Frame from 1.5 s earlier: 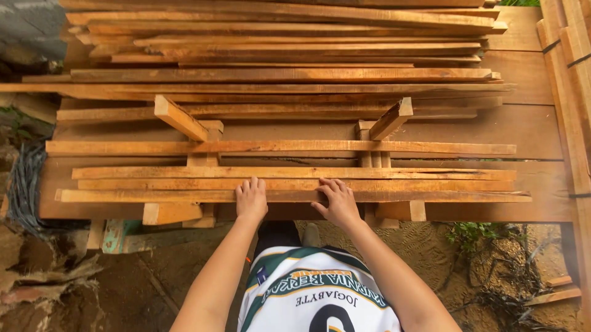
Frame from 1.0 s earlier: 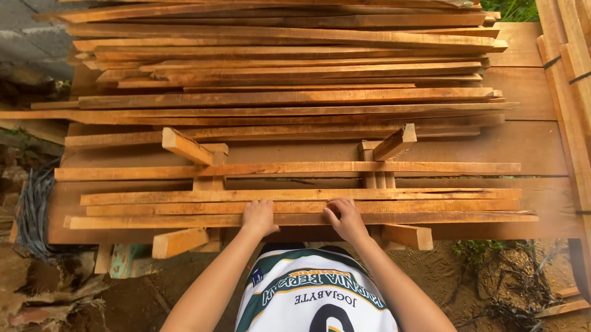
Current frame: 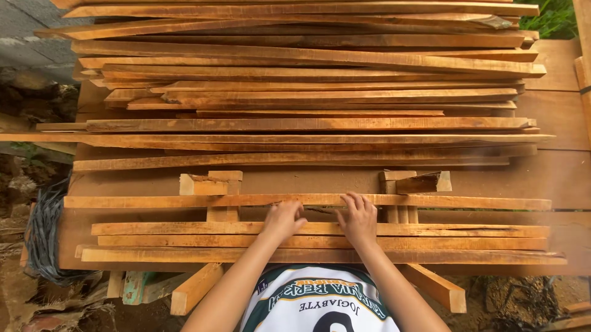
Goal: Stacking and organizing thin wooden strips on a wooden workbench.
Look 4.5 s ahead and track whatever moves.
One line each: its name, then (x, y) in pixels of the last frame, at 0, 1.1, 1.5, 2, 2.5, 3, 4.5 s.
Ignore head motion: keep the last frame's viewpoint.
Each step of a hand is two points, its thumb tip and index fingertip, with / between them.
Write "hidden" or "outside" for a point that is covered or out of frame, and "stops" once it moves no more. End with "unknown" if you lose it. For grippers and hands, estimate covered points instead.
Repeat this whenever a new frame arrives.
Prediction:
long wooden strip with a square end: (307, 200) (305, 244) (309, 243) (307, 244) (311, 241) (308, 242) (305, 224)
left hand: (303, 221)/(300, 212) (292, 254)/(291, 238) (298, 257)/(291, 239) (297, 252)/(292, 237) (296, 248)/(292, 233) (298, 255)/(293, 235) (293, 231)/(291, 219)
right hand: (337, 211)/(340, 196) (333, 255)/(336, 240) (335, 256)/(336, 239) (331, 252)/(337, 244) (330, 249)/(332, 236) (327, 251)/(329, 237) (335, 233)/(336, 220)

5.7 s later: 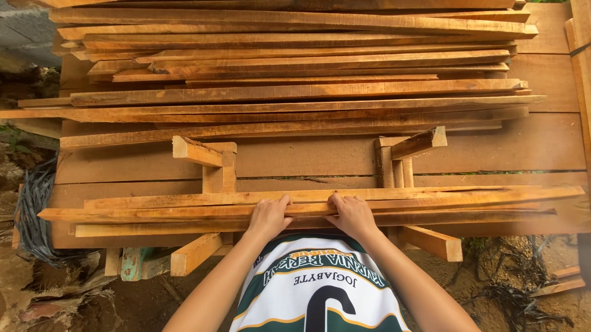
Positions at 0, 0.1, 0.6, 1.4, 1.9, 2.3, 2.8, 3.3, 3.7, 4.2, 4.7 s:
long wooden strip with a square end: (309, 208) (310, 213) (309, 223) stops
extra-long tapered wooden strip: (272, 108) (272, 108) (272, 108) (272, 108) (272, 108) (278, 103) (273, 112) (296, 98) (301, 117) (302, 186) (304, 203)
left hand: (289, 220)/(286, 206) (290, 226)/(287, 213) (289, 232)/(290, 216) (302, 232)/(290, 219) (310, 215)/(293, 210) (282, 117)/(274, 102) (261, 121)/(259, 107) (280, 111)/(279, 88) (296, 133)/(283, 100) (293, 197)/(288, 183) (293, 210)/(290, 198)
right hand: (330, 218)/(334, 203) (329, 223)/(333, 210) (332, 233)/(331, 217) (323, 220)/(328, 207) (329, 179)/(336, 175) (325, 117)/(333, 95) (331, 123)/(332, 106) (329, 109)/(337, 80) (344, 128)/(353, 101) (345, 196)/(344, 174) (336, 211)/(338, 196)

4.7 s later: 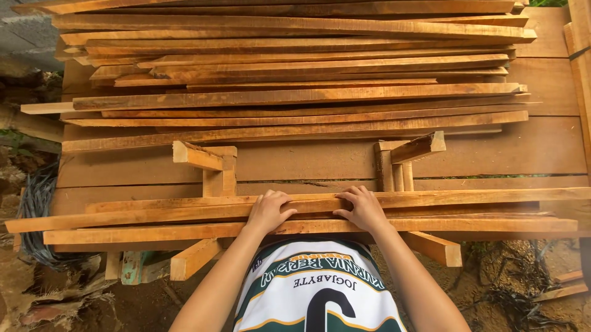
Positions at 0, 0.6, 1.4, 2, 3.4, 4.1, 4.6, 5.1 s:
extra-long tapered wooden strip: (305, 207) (308, 213) (307, 211) (307, 208) (305, 176) stops
shorter wooden strip with a notched end: (330, 66) (330, 66) (330, 66) (330, 66) (330, 66) (339, 72) (318, 125) (320, 202)
left hand: (293, 213)/(291, 201) (295, 217)/(288, 206) (294, 217)/(292, 204) (289, 218)/(288, 206) (283, 80)/(273, 63) (269, 84)/(265, 67) (300, 134)/(297, 109) (299, 211)/(299, 197)
right hand: (337, 214)/(339, 199) (336, 217)/(342, 206) (335, 218)/(340, 204) (335, 216)/(337, 204) (339, 76)/(352, 56) (345, 82)/(352, 59) (340, 138)/(346, 114) (325, 211)/(329, 193)

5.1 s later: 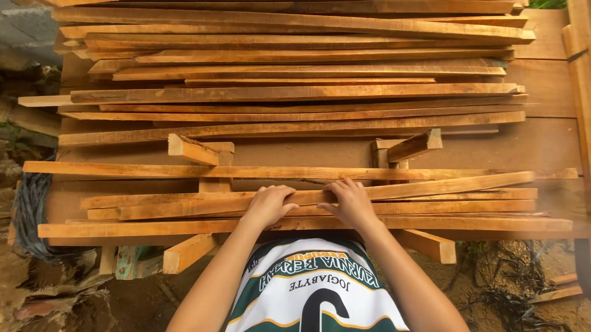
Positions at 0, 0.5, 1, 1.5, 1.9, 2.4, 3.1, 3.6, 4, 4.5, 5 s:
shorter wooden strip with a notched end: (316, 197) (303, 211) (303, 211) (306, 211) (299, 207) (301, 209) stops
left hand: (294, 207)/(294, 193) (291, 206)/(286, 193) (294, 200)/(288, 193) (293, 199)/(287, 192) (294, 199)/(287, 192) (293, 214)/(288, 191) (291, 212)/(289, 210) (292, 215)/(290, 206) (288, 211)/(288, 203) (292, 213)/(289, 206) (310, 228)/(302, 205)
right hand: (321, 206)/(324, 189) (319, 210)/(321, 206) (314, 213)/(321, 206) (309, 214)/(322, 211) (313, 215)/(316, 203) (313, 214)/(315, 204) (313, 209)/(321, 211) (315, 216)/(319, 206) (316, 213)/(317, 202) (311, 202)/(315, 191) (304, 198)/(317, 195)

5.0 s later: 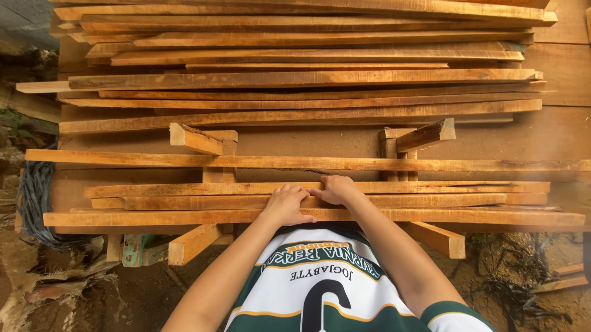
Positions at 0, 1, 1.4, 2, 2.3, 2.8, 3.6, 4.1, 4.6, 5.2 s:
thick bowed wooden strip: (301, 4) (301, 4) (301, 4) (293, 3) (297, 31) (306, 73) (308, 186) stops
left hand: (315, 220)/(307, 197) (305, 102)/(299, 88) (297, 97)/(283, 65) (278, 6)/outside (269, 34)/(262, 19) (269, 76)/(259, 58) (281, 193)/(277, 181) (279, 197)/(276, 186) (284, 197)/(281, 182) (287, 196)/(281, 179)
right hand: (309, 189)/(323, 186) (330, 95)/(340, 76) (328, 92)/(343, 64) (317, 17)/outside (329, 35)/(335, 18) (358, 87)/(361, 60) (344, 196)/(344, 178) (338, 197)/(342, 182) (330, 196)/(335, 182) (325, 196)/(329, 183)

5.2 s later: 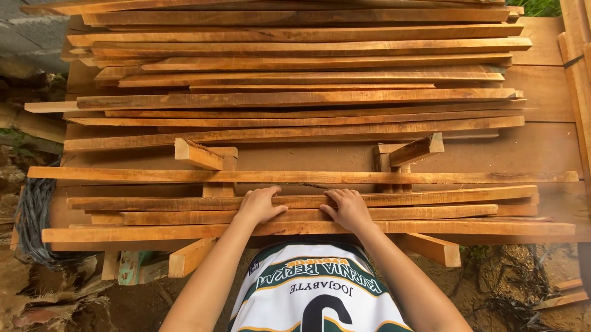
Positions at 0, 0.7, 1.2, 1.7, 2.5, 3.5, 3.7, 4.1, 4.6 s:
left hand: (285, 207)/(279, 191) (288, 209)/(280, 199) (286, 216)/(280, 199) (285, 216)/(279, 195) (284, 216)/(279, 199) (286, 219)/(281, 196) (293, 216)/(278, 195) (293, 220)/(278, 197) (296, 214)/(278, 200)
right hand: (322, 206)/(326, 194) (321, 210)/(325, 197) (323, 208)/(327, 196) (315, 208)/(317, 194) (310, 203)/(314, 194) (308, 204)/(311, 193) (306, 202)/(312, 196) (304, 207)/(313, 197) (303, 196)/(321, 198)

